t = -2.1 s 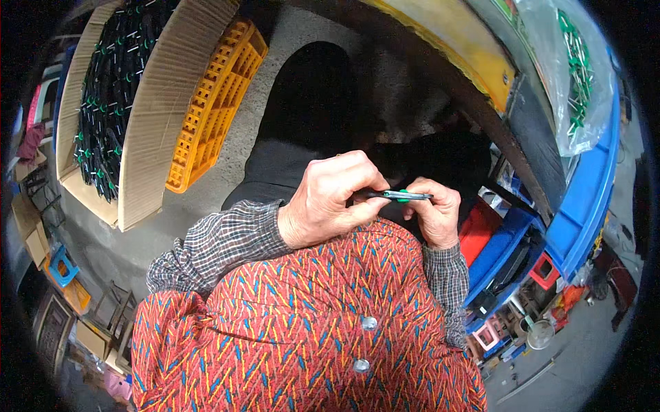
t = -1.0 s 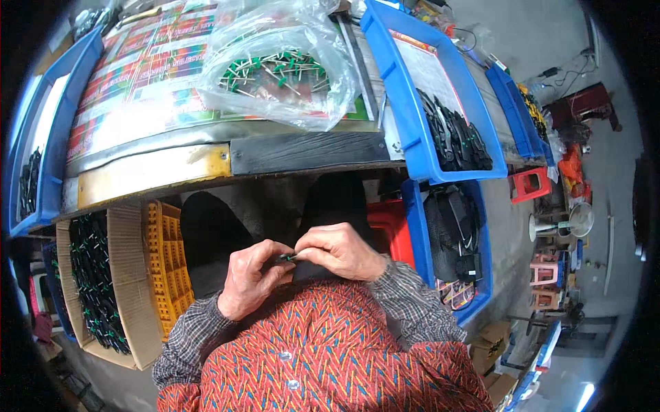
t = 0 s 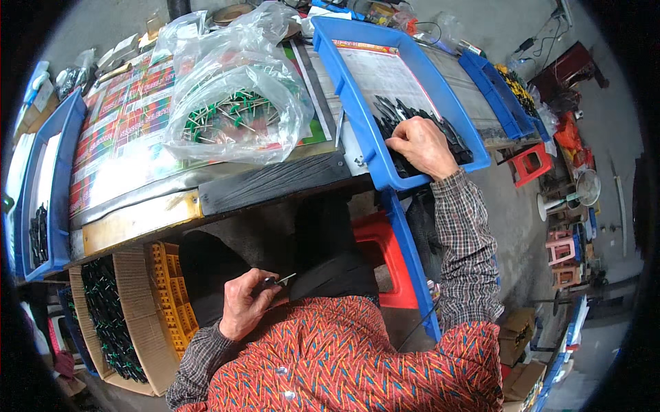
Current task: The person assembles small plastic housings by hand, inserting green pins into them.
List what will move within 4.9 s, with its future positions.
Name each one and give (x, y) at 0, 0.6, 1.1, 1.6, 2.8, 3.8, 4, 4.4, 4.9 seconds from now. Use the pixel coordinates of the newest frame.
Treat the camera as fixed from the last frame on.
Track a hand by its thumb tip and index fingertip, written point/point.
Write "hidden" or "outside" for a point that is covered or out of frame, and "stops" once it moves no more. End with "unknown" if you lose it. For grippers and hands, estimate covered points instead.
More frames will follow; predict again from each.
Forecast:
black plastic housing half: (265, 283) (262, 284) (258, 284) (257, 284) (243, 292) (258, 280) (259, 280) stops
metal pin with green gear: (286, 278) (281, 278) (278, 279) (277, 279) (264, 284) (270, 274) (270, 274) (272, 273) hidden
black plastic housing half: hidden hidden hidden (399, 119) (327, 234) (303, 247) (302, 248) stops
left hand: (273, 288)/(272, 279) (270, 289)/(269, 279) (270, 289)/(266, 279) (268, 288)/(265, 280) (261, 294)/(255, 282) (271, 282)/(266, 273) stops
right hand: (388, 141)/(402, 142) (398, 148)/(408, 145) (399, 150)/(404, 145) (404, 134)/(399, 138) (323, 249)/(317, 237) (301, 261)/(296, 252) (298, 262)/(293, 254) (294, 266)/(288, 257) (294, 267)/(290, 259)

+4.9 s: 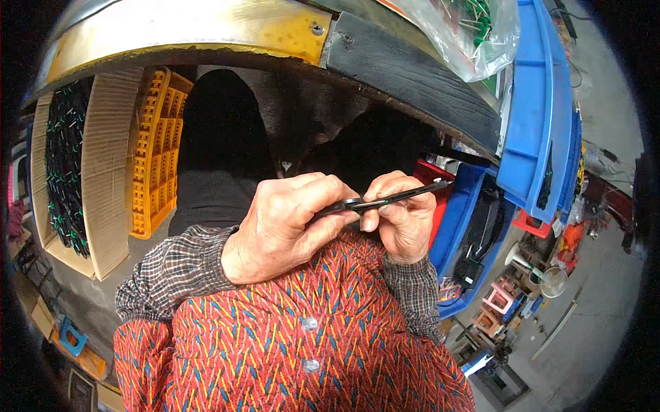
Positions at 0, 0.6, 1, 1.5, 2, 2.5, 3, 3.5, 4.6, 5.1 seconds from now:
black plastic housing half: (332, 208) (331, 211) (335, 213) (320, 206) (326, 197) (324, 191) (323, 191) (326, 192) hidden hidden
black plastic housing half: (402, 196) (400, 199) (393, 200) (397, 191) (400, 193) (396, 192) (396, 195) (389, 193) (370, 185) (364, 202)
left hand: (345, 219)/(351, 198) (344, 221)/(347, 202) (338, 222)/(343, 205) (333, 218)/(334, 199) (343, 212)/(342, 202) (346, 206)/(345, 197) (346, 205)/(344, 199) (344, 208)/(341, 192) (326, 223)/(345, 211) (327, 219)/(341, 210)
right hand: (383, 210)/(381, 195) (381, 210)/(380, 196) (368, 205)/(374, 191) (383, 198)/(381, 186) (385, 203)/(382, 191) (378, 205)/(378, 192) (374, 203)/(377, 190) (372, 202)/(375, 189) (370, 197)/(363, 196) (365, 195)/(365, 180)

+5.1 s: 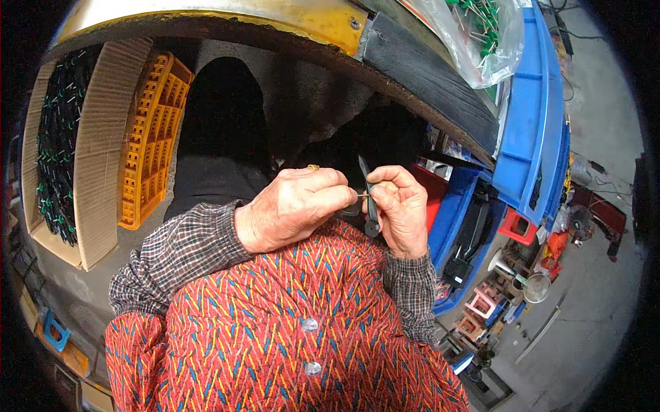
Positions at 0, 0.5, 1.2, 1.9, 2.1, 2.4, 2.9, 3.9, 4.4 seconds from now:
black plastic housing half: hidden (334, 185) (321, 162) (313, 161) (310, 161) (306, 174) (310, 169) (292, 152) (290, 151)
metal pin with green gear: (362, 195) (360, 187) (347, 178) (340, 170) (338, 169) (337, 168) (340, 156) (327, 162) (325, 161)
black plastic housing half: (369, 196) (376, 186) (371, 167) (358, 152) (356, 149) (358, 154) (351, 130) (342, 132) (340, 131)
left hand: (335, 210)/(351, 200) (337, 200)/(345, 186) (340, 171)/(347, 167) (325, 166)/(340, 153) (326, 157)/(346, 137) (330, 154)/(344, 123) (334, 143)/(346, 104) (330, 142)/(340, 111) (328, 142)/(339, 109)
right hand: (372, 188)/(370, 174) (376, 189)/(367, 179) (374, 173)/(365, 171) (367, 166)/(365, 151) (362, 166)/(364, 151) (346, 170)/(362, 152) (302, 204)/(372, 125) (306, 197)/(355, 136) (305, 195)/(352, 136)

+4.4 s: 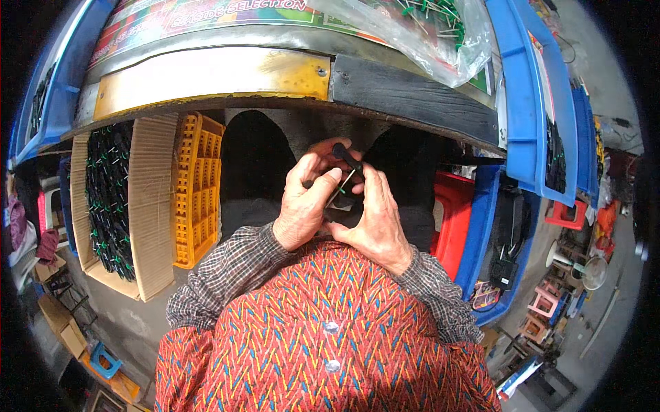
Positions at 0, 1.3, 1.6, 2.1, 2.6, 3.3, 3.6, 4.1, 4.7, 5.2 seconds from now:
left hand: (339, 172)/(344, 141) (326, 161)/(340, 153) (325, 160)/(341, 151) (322, 160)/(339, 154) (316, 158)/(338, 150) stops
right hand: (332, 221)/(362, 161) (328, 226)/(356, 167) (327, 227)/(356, 167) (327, 226)/(355, 168) stops

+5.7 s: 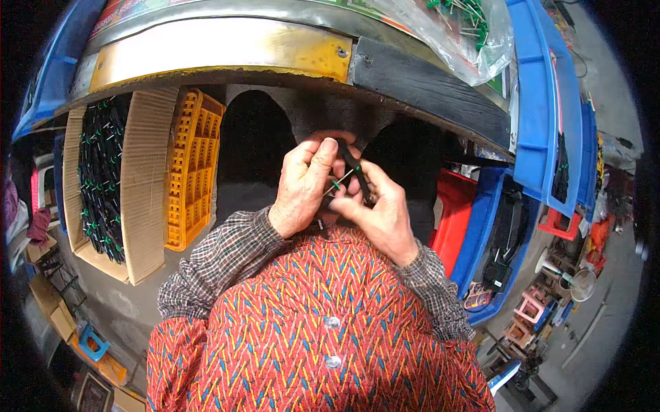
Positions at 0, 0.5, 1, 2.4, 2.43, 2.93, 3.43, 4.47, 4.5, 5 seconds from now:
black plastic housing half: (320, 222) (324, 172) (345, 177) (357, 184) stops
metal pin with green gear: (338, 182) (353, 182) (364, 188) (361, 176) (360, 176) (362, 179) stops
black plastic housing half: (356, 170) (374, 172) (389, 176) (386, 174) (386, 175) (389, 177) stops
left hand: (332, 140)/(349, 137) (338, 164)/(348, 157) (353, 193)/(353, 182) (353, 190)/(342, 177) stops
right hand: (332, 207)/(347, 166) (373, 174)/(365, 175) (358, 198)/(364, 176) (373, 194)/(366, 180) (373, 194)/(366, 181) (377, 193)/(366, 187) (382, 195)/(369, 191) (374, 196)/(366, 188) (373, 196)/(366, 187) (379, 199)/(369, 189)

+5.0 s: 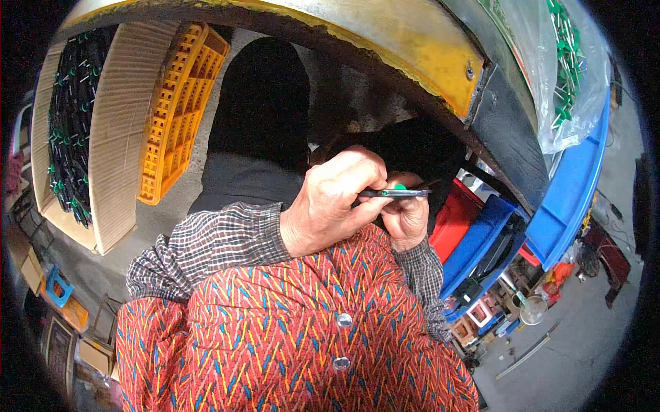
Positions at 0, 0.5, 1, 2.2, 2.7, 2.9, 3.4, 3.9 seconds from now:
black plastic housing half: (389, 193) (390, 194) (367, 175) (363, 189) (372, 196) (374, 203) (392, 218) (399, 221)
metal pin with green gear: (394, 188) (389, 188) (385, 189) (387, 206) (395, 216) (399, 225) (414, 238) (418, 240)
black plastic housing half: (420, 184) (422, 188) (409, 182) (426, 207) (434, 227) (445, 235) (450, 247) (448, 239)
right hand: (400, 203)/(389, 187) (395, 195)/(383, 184) (394, 193)/(386, 171) (424, 212)/(414, 191) (442, 229)/(440, 212) (453, 233)/(441, 214) (446, 251)/(442, 236) (443, 246)/(437, 232)

